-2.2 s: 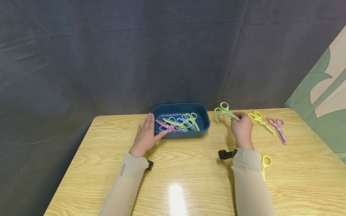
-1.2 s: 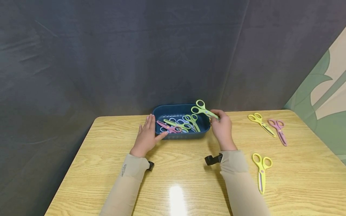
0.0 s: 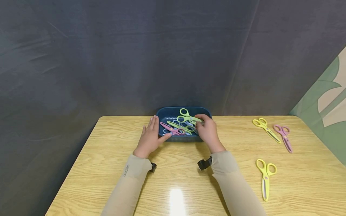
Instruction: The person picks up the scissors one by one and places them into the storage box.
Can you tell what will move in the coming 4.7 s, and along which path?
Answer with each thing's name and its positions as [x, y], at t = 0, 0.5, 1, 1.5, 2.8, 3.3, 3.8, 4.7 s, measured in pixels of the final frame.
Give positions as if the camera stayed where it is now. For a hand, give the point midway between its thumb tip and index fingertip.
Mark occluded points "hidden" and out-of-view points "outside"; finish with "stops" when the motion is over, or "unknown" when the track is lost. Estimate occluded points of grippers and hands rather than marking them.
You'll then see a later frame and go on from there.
right hand: [200, 119] [196, 118] [193, 120] [193, 122] [195, 125] [194, 124] [194, 121] [204, 122]

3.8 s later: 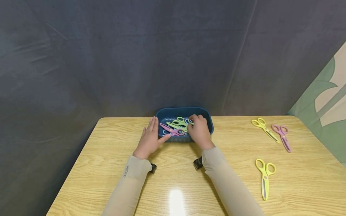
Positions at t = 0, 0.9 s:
right hand: [194, 122] [203, 122]

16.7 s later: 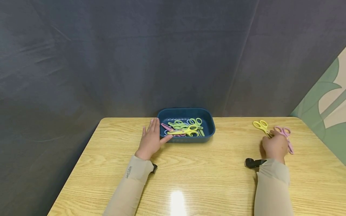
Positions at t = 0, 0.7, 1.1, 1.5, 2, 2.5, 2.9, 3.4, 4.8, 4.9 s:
yellow scissors: [267, 131] [266, 131] [265, 130] [264, 129] [263, 129] [263, 129] [260, 125] [258, 119] [236, 113] [235, 113]
right hand: [273, 135] [275, 140] [274, 138] [273, 138] [272, 137] [272, 136] [268, 132] [266, 127] [245, 119] [243, 119]

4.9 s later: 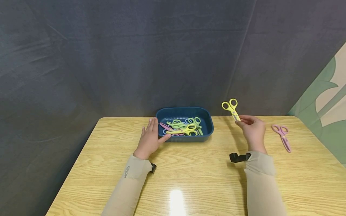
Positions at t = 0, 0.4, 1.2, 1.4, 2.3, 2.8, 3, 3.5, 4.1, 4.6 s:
yellow scissors: [234, 112] [228, 112] [214, 111] [208, 112] [187, 118] [185, 121] stops
right hand: [242, 118] [237, 118] [223, 118] [217, 118] [198, 120] [197, 123] stops

